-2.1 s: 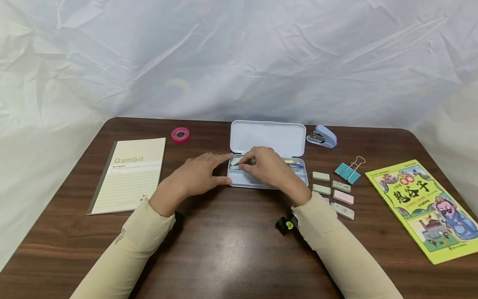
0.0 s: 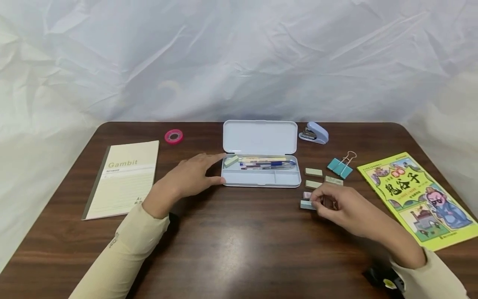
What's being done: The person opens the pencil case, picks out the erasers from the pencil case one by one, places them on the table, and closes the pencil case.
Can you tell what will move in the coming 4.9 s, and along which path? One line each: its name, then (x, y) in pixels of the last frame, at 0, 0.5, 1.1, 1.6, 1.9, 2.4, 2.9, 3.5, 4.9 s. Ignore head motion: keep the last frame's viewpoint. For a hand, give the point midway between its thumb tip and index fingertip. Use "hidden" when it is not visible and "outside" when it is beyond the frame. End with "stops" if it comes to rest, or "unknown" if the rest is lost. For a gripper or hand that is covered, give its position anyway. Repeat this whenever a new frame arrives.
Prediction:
right hand: (315, 207) (314, 211) (315, 215) (314, 217) (313, 218) (311, 213) (286, 192) (247, 166) (232, 162)

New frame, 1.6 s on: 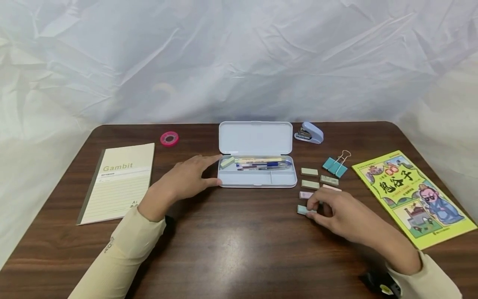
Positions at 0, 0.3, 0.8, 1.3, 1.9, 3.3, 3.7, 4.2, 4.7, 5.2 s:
pale green eraser: (227, 162) (227, 162) (227, 162) (227, 162) (227, 162) (229, 161) (230, 158) (240, 168) (277, 188) (323, 207)
right hand: (310, 217) (309, 217) (307, 212) (282, 192) (243, 167) (228, 163) (231, 158) (241, 170) (279, 190) (326, 210)

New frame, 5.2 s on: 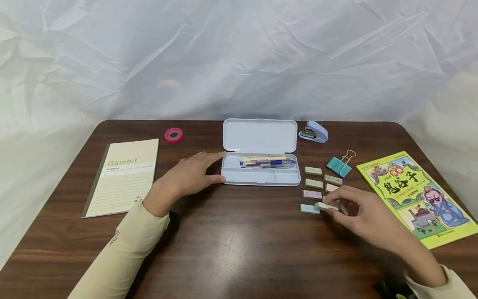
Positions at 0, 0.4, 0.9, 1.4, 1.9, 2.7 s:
pale green eraser: (326, 207) (334, 214) (334, 218) stops
left hand: (227, 166) (227, 166) (227, 166) (226, 165) (227, 165) (224, 134)
right hand: (329, 209) (337, 217) (336, 224) (336, 225) (329, 209) (303, 129)

